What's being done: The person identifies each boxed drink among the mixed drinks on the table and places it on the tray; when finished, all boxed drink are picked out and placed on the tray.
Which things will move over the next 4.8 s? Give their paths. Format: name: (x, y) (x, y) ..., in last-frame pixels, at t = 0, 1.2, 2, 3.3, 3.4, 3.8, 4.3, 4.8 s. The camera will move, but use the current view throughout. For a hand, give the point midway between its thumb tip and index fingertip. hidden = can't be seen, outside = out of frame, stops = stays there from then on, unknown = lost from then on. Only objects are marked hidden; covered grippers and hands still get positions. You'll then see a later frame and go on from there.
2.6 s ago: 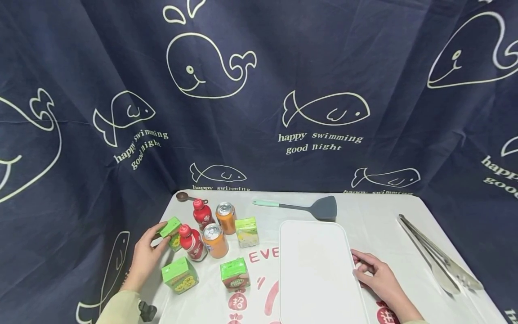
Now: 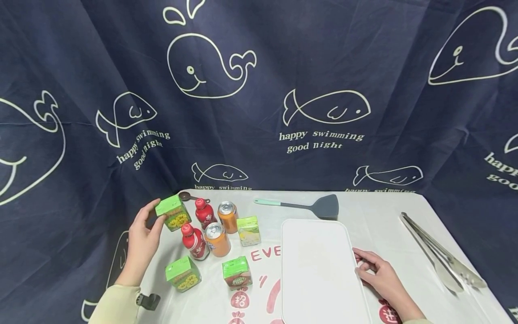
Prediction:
green drink carton with yellow label: (173, 212) (187, 207) (207, 203) (256, 203) (260, 204) (271, 209) (285, 213) (297, 218)
left hand: (165, 208) (180, 201) (203, 196) (254, 196) (258, 197) (270, 201) (284, 206) (297, 211)

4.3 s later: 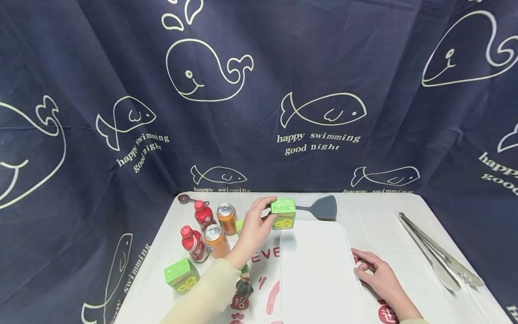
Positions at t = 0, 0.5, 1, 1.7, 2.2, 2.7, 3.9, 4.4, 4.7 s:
green drink carton with yellow label: (283, 214) (295, 219) (310, 225) (324, 232) (330, 235) stops
left hand: (282, 207) (295, 211) (310, 217) (324, 225) (330, 227) (330, 228) (328, 229) (323, 231) (315, 235)

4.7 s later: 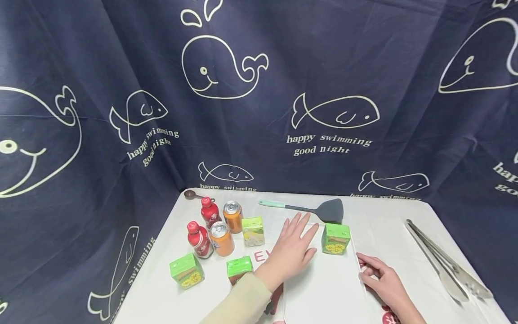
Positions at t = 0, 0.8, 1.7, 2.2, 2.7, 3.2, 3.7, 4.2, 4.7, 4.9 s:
left hand: (322, 238) (287, 244) (255, 246) (232, 248) (215, 253) (203, 256) (195, 261) (190, 265) stops

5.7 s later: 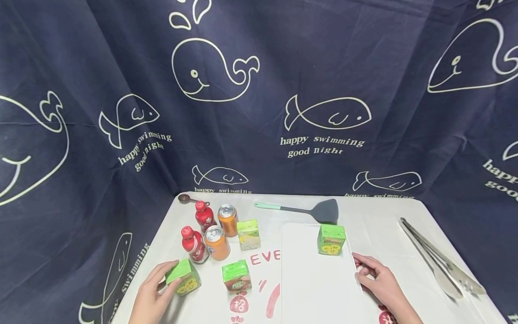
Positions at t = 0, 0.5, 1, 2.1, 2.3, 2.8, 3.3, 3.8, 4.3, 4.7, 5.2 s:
green drink carton with yellow label: (184, 277) (188, 271) (196, 259) (233, 241) (243, 240) (264, 246) (284, 251) (301, 256) (317, 262) (327, 267) (340, 273)
left hand: (184, 271) (187, 265) (196, 252) (236, 235) (246, 236) (269, 240) (291, 245) (308, 249) (324, 256) (334, 260) (346, 266)

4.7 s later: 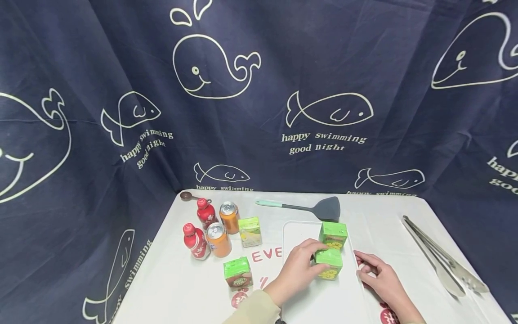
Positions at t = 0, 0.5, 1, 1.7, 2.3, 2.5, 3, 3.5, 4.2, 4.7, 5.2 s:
green drink carton with yellow label: (329, 265) (341, 270) stops
left hand: (336, 257) (348, 264) (350, 265) (349, 265) (334, 259) (322, 257) (288, 256) (264, 260) (243, 268) (238, 271) (237, 271)

